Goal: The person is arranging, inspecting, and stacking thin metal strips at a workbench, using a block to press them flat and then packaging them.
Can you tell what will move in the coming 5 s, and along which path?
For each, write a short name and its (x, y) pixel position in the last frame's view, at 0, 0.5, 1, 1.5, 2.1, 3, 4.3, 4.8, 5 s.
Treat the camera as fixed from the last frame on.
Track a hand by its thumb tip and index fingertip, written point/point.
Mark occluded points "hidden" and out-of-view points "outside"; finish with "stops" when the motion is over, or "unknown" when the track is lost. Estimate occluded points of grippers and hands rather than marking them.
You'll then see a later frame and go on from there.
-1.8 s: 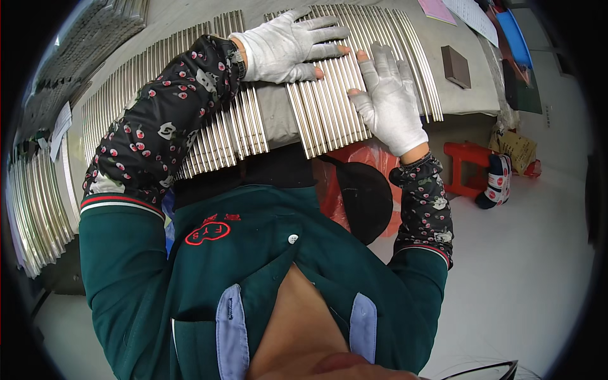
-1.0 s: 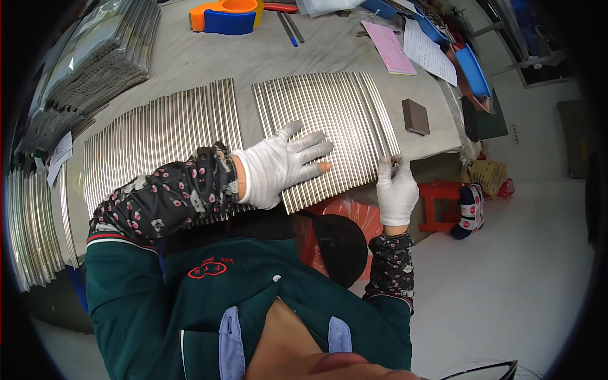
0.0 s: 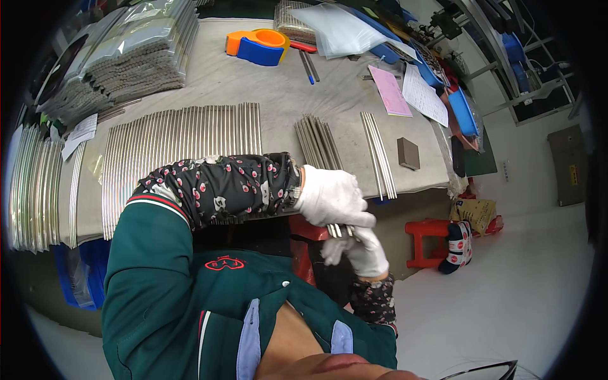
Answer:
large bundle of metal strips: (326, 171) (331, 110) (309, 141) (262, 151) (291, 138) (323, 145) (305, 145) (311, 147) (324, 147)
small bunch of metal strips: (379, 155) (379, 155) (379, 155) (379, 155) (379, 155) (381, 149) (395, 124) (360, 155) (365, 155)
left hand: (339, 221)/(359, 218) (357, 118)/(368, 65) (328, 100)/(315, 93) (292, 117)/(281, 91) (302, 176)/(326, 145) (323, 185)/(345, 150) (399, 99)/(398, 113) (345, 171)/(363, 135) (359, 172)/(373, 146)
right hand: (355, 225)/(326, 229) (298, 158)/(316, 123) (298, 186)/(305, 165) (282, 168)/(310, 169) (339, 153)/(346, 159) (380, 151)/(391, 152) (362, 178)/(371, 164) (360, 173)/(370, 166) (375, 178)/(383, 168)

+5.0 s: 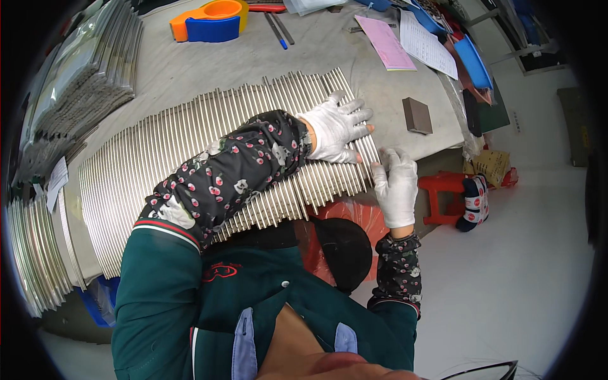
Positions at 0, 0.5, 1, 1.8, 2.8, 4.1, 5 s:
brown sanding block: (417, 116) (417, 116) (417, 116) (422, 117) (416, 135) (411, 135) (408, 135)
left hand: (357, 159)/(368, 124) (356, 109)/(369, 78) (347, 102)/(358, 80) (362, 132)/(379, 109) (377, 125)/(388, 103) (318, 106)/(330, 79) (291, 122)/(310, 92)
right hand: (376, 163)/(383, 150) (423, 187)/(418, 168) (403, 179)/(411, 166) (411, 118)/(438, 115) (410, 141)/(424, 128) (405, 141)/(418, 127) unknown

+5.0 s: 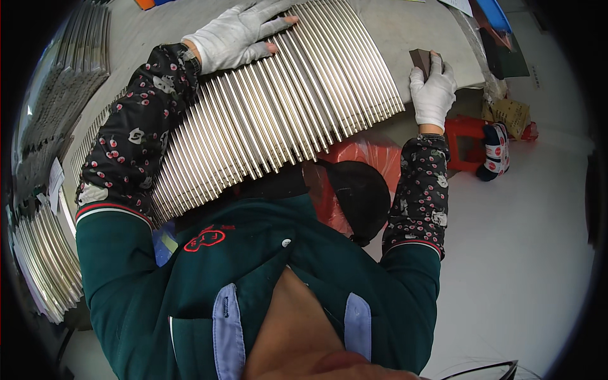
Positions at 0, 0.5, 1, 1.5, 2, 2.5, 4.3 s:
brown sanding block: (427, 65) (424, 65) (430, 67) (435, 65) (437, 64) (434, 63) (312, 190)
left hand: (271, 51)/(291, 15) (332, 167)/(354, 89) (341, 150)/(359, 104) (371, 67)/(386, 44) (392, 63)/(405, 43) (386, 61)/(400, 41) (231, 60)/(239, 21)

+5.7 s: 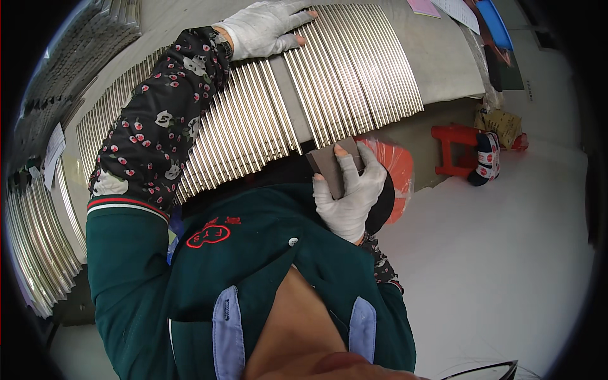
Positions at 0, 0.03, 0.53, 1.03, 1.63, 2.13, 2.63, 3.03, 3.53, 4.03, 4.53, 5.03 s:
brown sanding block: (334, 167) (333, 167) (297, 178) (272, 199) (249, 201) (197, 173) (185, 161) (191, 167) (254, 198) (254, 194) (286, 190) (252, 222)
wide row of metal strips: (195, 119) (195, 119) (199, 127) (211, 118) (214, 118) (215, 116) (218, 113) (216, 112) (220, 112) (223, 110) (223, 111) (210, 114)
left hand: (297, 42)/(308, 12) (297, 42)/(309, 12) (269, 51)/(284, 16) (227, 41)/(232, 17) (223, 53)/(216, 13) (218, 52)/(210, 10) (221, 52)/(213, 11) (220, 51)/(212, 10) (229, 49)/(218, 10) (230, 35)/(230, 1) (237, 48)/(231, 10) (189, 58)/(197, 27)
right hand: (315, 175)/(339, 145) (315, 175)/(339, 145) (298, 186)/(319, 154) (288, 197)/(302, 164) (290, 190)/(327, 149) (258, 172)/(264, 130) (259, 163)/(258, 123) (261, 167)/(262, 129) (294, 208)/(296, 169) (279, 199)/(291, 160) (305, 189)/(318, 156) (284, 209)/(295, 176)

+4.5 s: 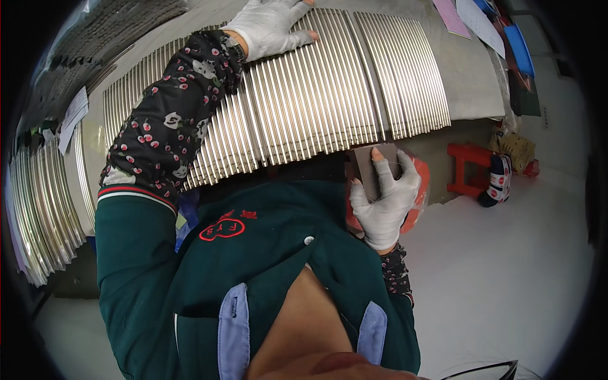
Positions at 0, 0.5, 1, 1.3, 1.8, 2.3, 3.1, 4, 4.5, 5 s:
brown sanding block: (374, 170) (362, 180) (361, 181) (346, 171) (324, 140) (372, 170) (464, 78) stops
wide row of metal strips: (274, 98) (258, 100) (252, 101) (249, 101) (244, 101) (252, 92) (214, 87) (137, 118) (122, 122) (219, 72)
left hand: (311, 38)/(305, 2) (262, 36)/(269, 10) (253, 51)/(267, 15) unknown
right hand: (356, 181)/(376, 151) (333, 198)/(352, 166) (325, 203)/(345, 169) (303, 196)/(321, 157) (278, 159)/(283, 119) (330, 194)/(343, 150) (457, 75)/(479, 79) (166, 184)/(139, 131) (296, 86)/(327, 25) (284, 138)/(281, 60)

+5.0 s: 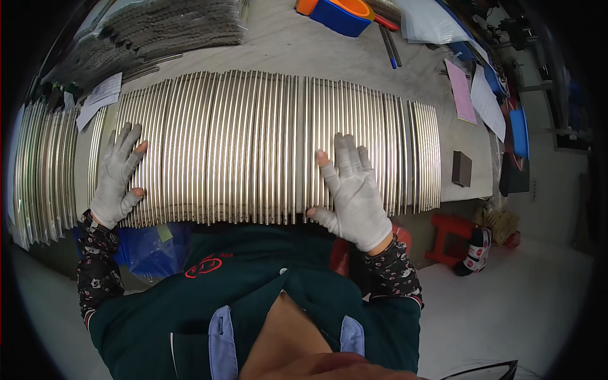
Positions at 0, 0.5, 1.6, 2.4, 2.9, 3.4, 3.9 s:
brown sanding block: (462, 169) (462, 169) (462, 169) (466, 174) (433, 223) (431, 234) (419, 227)
wide row of metal strips: (275, 149) (316, 133) (340, 119) (407, 200) (375, 188) (383, 189) (368, 189)
left hand: (145, 196)/(147, 140) (161, 180)/(163, 129) (183, 162)/(185, 116) (360, 210)/(392, 163) (444, 210)/(457, 201) stops
right hand: (307, 212)/(323, 149) (424, 164)/(443, 146) (401, 158)/(424, 125) (472, 187)/(483, 181) (442, 239)/(467, 238) (440, 241)/(463, 238) (425, 245)/(454, 243)

